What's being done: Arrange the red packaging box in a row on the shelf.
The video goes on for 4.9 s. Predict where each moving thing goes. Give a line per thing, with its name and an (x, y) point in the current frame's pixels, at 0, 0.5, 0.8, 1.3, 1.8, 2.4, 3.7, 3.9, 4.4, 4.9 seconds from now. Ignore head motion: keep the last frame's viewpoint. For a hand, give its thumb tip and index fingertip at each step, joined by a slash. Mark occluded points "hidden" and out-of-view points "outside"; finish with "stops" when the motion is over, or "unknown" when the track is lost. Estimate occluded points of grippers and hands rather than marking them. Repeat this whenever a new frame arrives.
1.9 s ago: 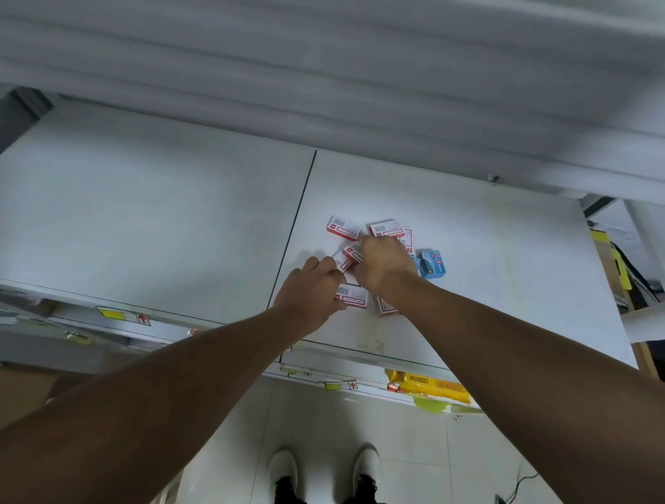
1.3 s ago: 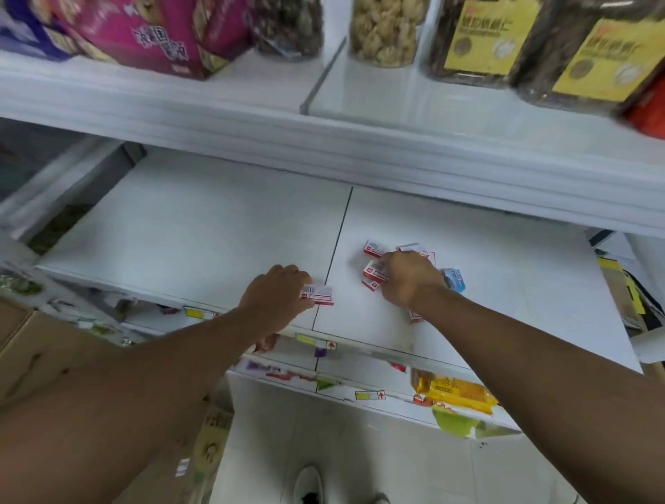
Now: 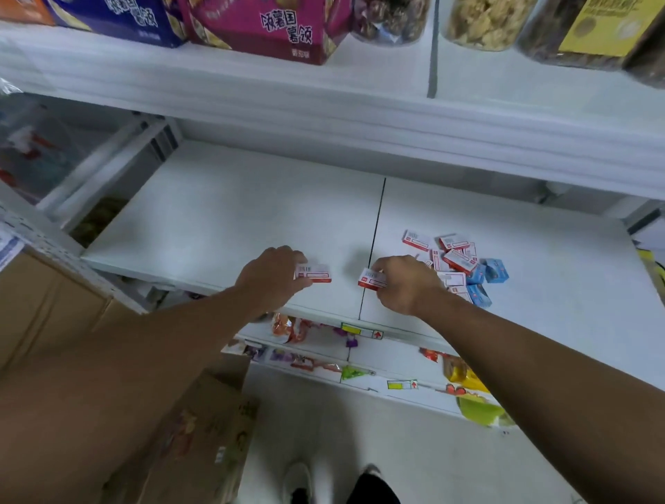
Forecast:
small red and white box: (314, 273) (316, 261) (322, 247) (340, 248) (339, 247) (339, 247) (343, 238) stops
small red and white box: (372, 279) (365, 260) (361, 269) (351, 276) (335, 269) (336, 270) (341, 250) stops
left hand: (311, 278)/(304, 260) (313, 266)/(304, 252) (319, 254)/(313, 244) (338, 255)/(337, 245) (298, 254)/(308, 243) (309, 257)/(311, 252) (322, 226)/(338, 234) (331, 240)/(322, 232) (333, 241)/(328, 226) (369, 252)/(365, 239)
right hand: (388, 291)/(377, 279) (379, 272)/(369, 263) (374, 279)/(364, 270) (360, 285)/(353, 270) (345, 278)/(334, 256) (345, 259)/(358, 251) (360, 234)/(352, 237) (352, 243)/(353, 240) (367, 247)/(377, 232) (385, 265)/(399, 253)

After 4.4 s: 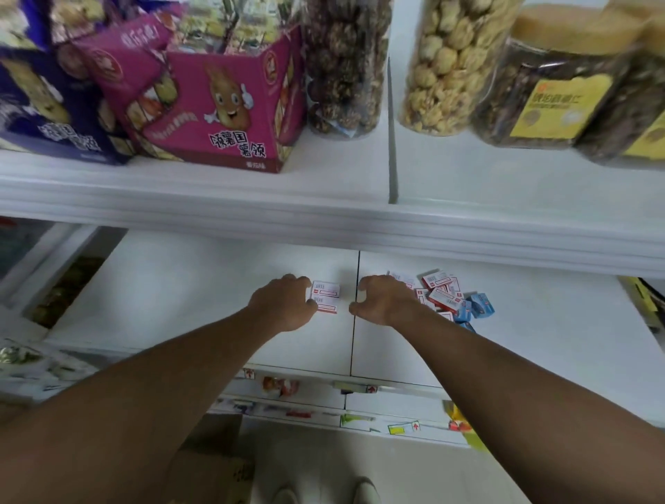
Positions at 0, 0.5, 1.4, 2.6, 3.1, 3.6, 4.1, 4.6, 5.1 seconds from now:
small red and white box: (439, 320) (439, 320) (439, 320) (439, 320) (439, 320) (439, 320) (439, 320) (432, 322) (407, 358)
small red and white box: (445, 298) (445, 298) (445, 298) (445, 298) (445, 298) (445, 298) (444, 298) (448, 295) (444, 315)
left hand: (314, 300)/(308, 282) (352, 311)/(347, 294) (502, 392)/(482, 361) (499, 366)/(471, 340) (475, 362)/(453, 336) (437, 346)/(430, 316) (437, 328)/(431, 305) (428, 326)/(418, 310) (402, 371)/(389, 349)
right hand: (350, 304)/(359, 284) (370, 323)/(383, 306) (553, 422)/(552, 391) (557, 369)/(538, 337) (532, 362)/(518, 338) (494, 340)/(488, 329) (449, 310)/(452, 294) (468, 298)/(462, 298) (466, 321)/(454, 309)

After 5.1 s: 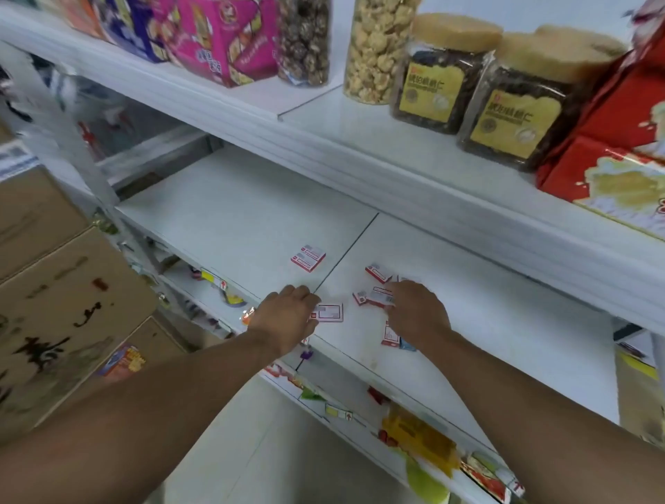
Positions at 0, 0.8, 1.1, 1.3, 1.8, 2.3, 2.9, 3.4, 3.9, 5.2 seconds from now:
small red and white box: (328, 312) (262, 329) (249, 303) (243, 290) (253, 280) (269, 271) (287, 267) (289, 270) (288, 269) (301, 261)
small red and white box: (381, 297) (314, 300) (303, 288) (297, 281) (304, 271) (315, 268) (322, 291) (304, 295) (284, 292) (295, 272)
left hand: (317, 317)/(318, 298) (252, 340)/(246, 323) (239, 312)/(236, 300) (232, 297)/(231, 285) (242, 285)/(246, 270) (260, 271)/(263, 258) (280, 266)/(288, 254) (278, 273)/(288, 255) (248, 280)/(260, 270) (282, 242)/(299, 250)
right hand: (393, 306)/(391, 294) (322, 308)/(318, 286) (305, 296)/(305, 272) (299, 286)/(299, 267) (305, 273)/(306, 259) (317, 270)/(316, 262) (318, 292)/(320, 286) (300, 295)/(303, 281) (279, 292)/(283, 278) (302, 257)/(311, 257)

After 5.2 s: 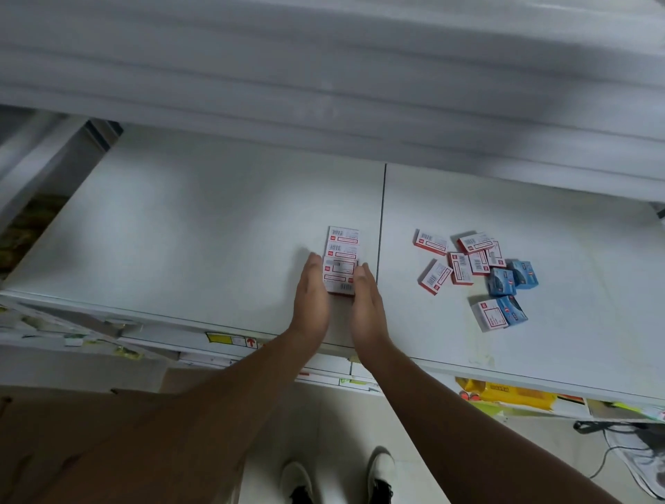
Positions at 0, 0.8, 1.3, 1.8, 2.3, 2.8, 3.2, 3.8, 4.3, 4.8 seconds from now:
small red and white box: (344, 236) (345, 211) stops
small red and white box: (342, 251) (343, 225) stops
small red and white box: (340, 267) (341, 240) stops
small red and white box: (339, 285) (340, 255) stops
left hand: (319, 258)/(338, 257) (331, 246)/(331, 237) (332, 276)/(331, 256) (390, 304)/(378, 275) (488, 382)/(463, 341) (493, 395)/(475, 354) (504, 390)/(488, 348) (527, 362)/(505, 327) (520, 355)/(495, 315) (465, 315)/(446, 290)
right hand: (361, 271)/(359, 261) (357, 256)/(356, 242) (375, 284)/(376, 267) (454, 321)/(449, 293) (569, 383)/(555, 337) (587, 424)/(580, 374) (600, 430)/(596, 374) (607, 378)/(610, 317) (606, 360)/(590, 327) (548, 320)/(534, 300)

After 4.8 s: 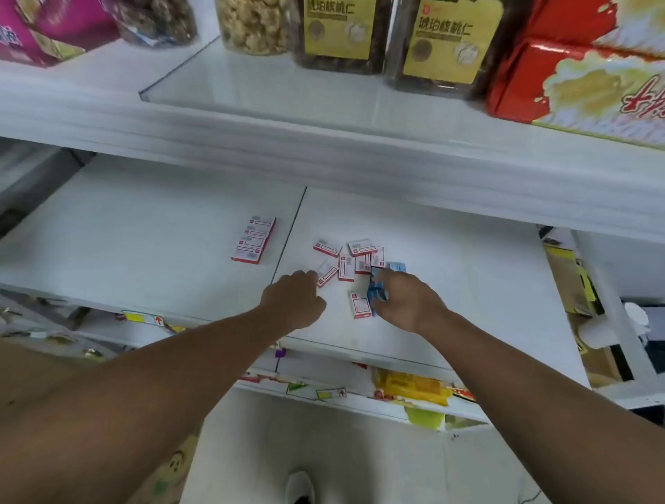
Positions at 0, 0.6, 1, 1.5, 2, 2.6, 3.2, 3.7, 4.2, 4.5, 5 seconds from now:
small red and white box: (325, 273) (329, 270) (316, 274) (296, 285) (264, 271) (213, 328) (176, 365) (175, 345) (191, 313) (204, 301) (237, 275)
small red and white box: (362, 247) (362, 247) (360, 248) (360, 247) (343, 257) (295, 304) (259, 341) (237, 348) (255, 310) (258, 309) (262, 303)
left hand: (319, 297)/(313, 279) (331, 279)/(318, 269) (313, 277)/(304, 266) (294, 291)/(286, 278) (257, 279)/(251, 262) (205, 345)/(195, 330) (166, 384)/(156, 358) (163, 355)/(168, 332) (183, 321)/(185, 303) (197, 306)/(199, 287) (232, 279)/(241, 258)
right hand: (374, 299)/(372, 285) (369, 273)/(367, 264) (365, 258)/(361, 234) (358, 253)/(360, 245) (345, 266)/(339, 250) (296, 322)/(289, 294) (254, 360)/(247, 325) (229, 367)/(232, 339) (250, 322)/(252, 304) (255, 319)/(257, 305) (256, 310)/(260, 298)

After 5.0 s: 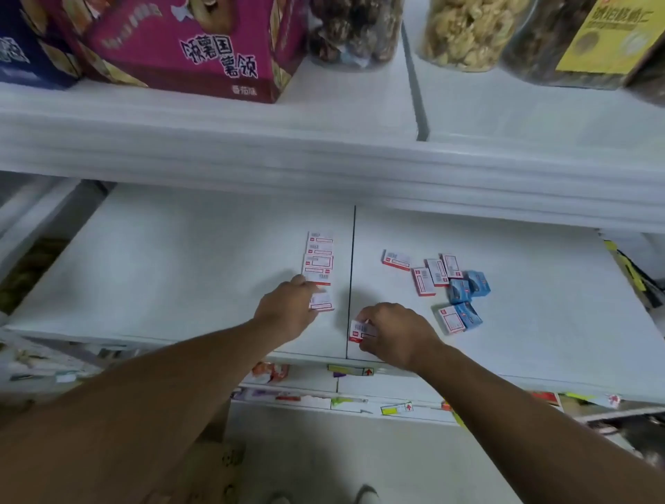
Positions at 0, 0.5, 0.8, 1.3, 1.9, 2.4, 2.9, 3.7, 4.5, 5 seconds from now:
small red and white box: (320, 301) (318, 305) (316, 304) (316, 304) (316, 304) (315, 301) (315, 280) (317, 268) (328, 275) (328, 275)
small red and white box: (363, 331) (341, 335) (320, 328) (310, 332) (315, 331) (313, 319) (312, 295) (316, 281) (334, 293) hidden
left hand: (318, 307)/(322, 282) (305, 314)/(308, 288) (275, 326)/(278, 302) (280, 331)/(281, 309) (290, 328)/(289, 315) (292, 302)/(304, 301) (290, 276)/(301, 274) (303, 282)/(306, 267) (335, 311)/(320, 285) (376, 348)/(360, 309)
right hand: (361, 340)/(359, 327) (340, 344)/(336, 322) (320, 334)/(317, 312) (311, 339)/(308, 313) (336, 323)/(336, 311) (336, 303)/(336, 294) (332, 278)/(323, 273) (324, 284)/(335, 273) (372, 309)/(370, 281) (416, 346)/(414, 315)

